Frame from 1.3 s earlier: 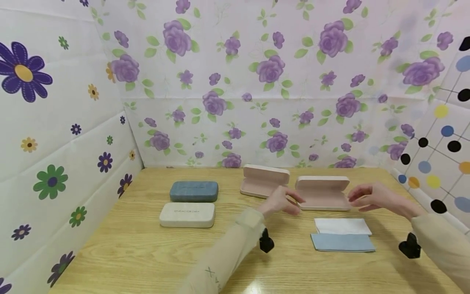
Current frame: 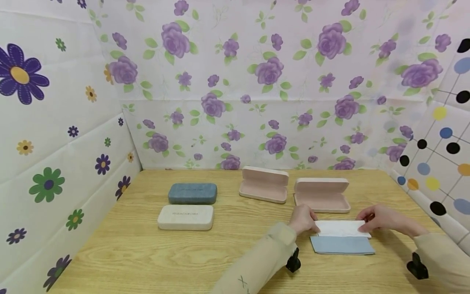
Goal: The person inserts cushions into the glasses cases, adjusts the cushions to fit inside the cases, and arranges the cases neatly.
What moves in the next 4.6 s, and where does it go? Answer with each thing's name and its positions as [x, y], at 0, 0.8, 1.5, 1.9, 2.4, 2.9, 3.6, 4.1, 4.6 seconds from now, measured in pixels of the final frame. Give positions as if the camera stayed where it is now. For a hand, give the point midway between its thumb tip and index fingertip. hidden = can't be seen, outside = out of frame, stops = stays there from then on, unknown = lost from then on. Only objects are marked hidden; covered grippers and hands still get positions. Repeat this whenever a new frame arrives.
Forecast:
white cloth cushion: [342, 229] [342, 218] [313, 202] [296, 198] [267, 187] [261, 187] stops
left hand: [313, 224] [312, 213] [285, 194] [269, 192] [244, 181] [241, 180] [242, 183] stops
right hand: [352, 223] [352, 212] [328, 196] [311, 194] [283, 187] [275, 187] [275, 190] stops

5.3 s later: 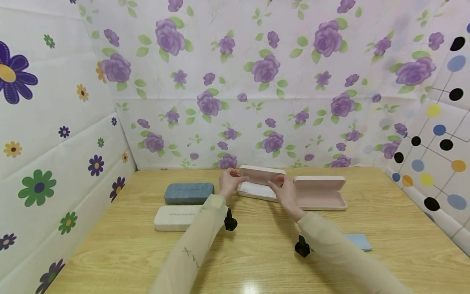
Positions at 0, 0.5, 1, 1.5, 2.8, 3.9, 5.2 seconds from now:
right hand: [268, 179] [276, 172] [277, 173] [273, 172] [272, 171] [274, 172] [273, 180]

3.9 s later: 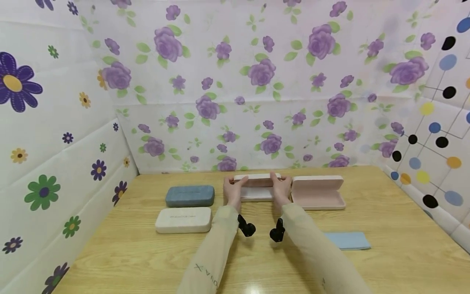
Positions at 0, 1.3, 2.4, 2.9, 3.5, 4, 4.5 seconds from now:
left hand: [238, 176] [237, 180] [238, 188] [238, 188] [253, 184] [286, 212] [305, 225]
right hand: [272, 173] [272, 180] [271, 189] [272, 188] [290, 188] [318, 211] [345, 227]

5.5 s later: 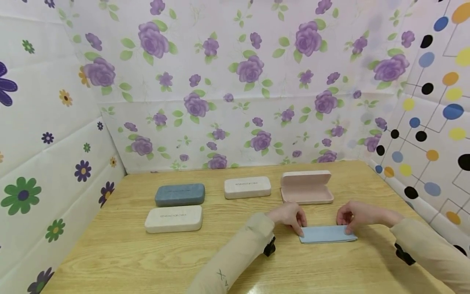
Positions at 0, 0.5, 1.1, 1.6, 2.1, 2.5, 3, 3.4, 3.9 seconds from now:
light blue cloth cushion: [327, 234] [327, 234] [316, 198] [308, 191] stops
left hand: [300, 228] [299, 228] [290, 195] [283, 188] [283, 190] [283, 189] [282, 183] [284, 181] [281, 173]
right hand: [337, 226] [338, 226] [330, 192] [323, 186] [322, 187] [323, 188] [325, 179] [326, 172] [324, 172]

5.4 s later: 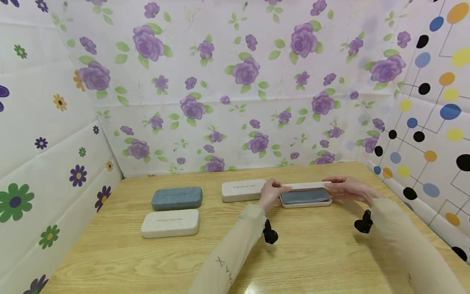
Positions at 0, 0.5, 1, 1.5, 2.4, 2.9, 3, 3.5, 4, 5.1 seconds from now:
white glasses case with pink lining: [305, 194] [306, 194] [306, 194] [306, 195] [301, 203] [282, 210] [276, 212] [253, 213] [249, 213] [249, 216]
left hand: [283, 185] [282, 186] [283, 188] [283, 194] [276, 204] [256, 210] [250, 212] [229, 212] [226, 210] [225, 213]
right hand: [320, 181] [321, 183] [321, 185] [321, 190] [317, 200] [299, 207] [293, 208] [270, 209] [264, 208] [264, 210]

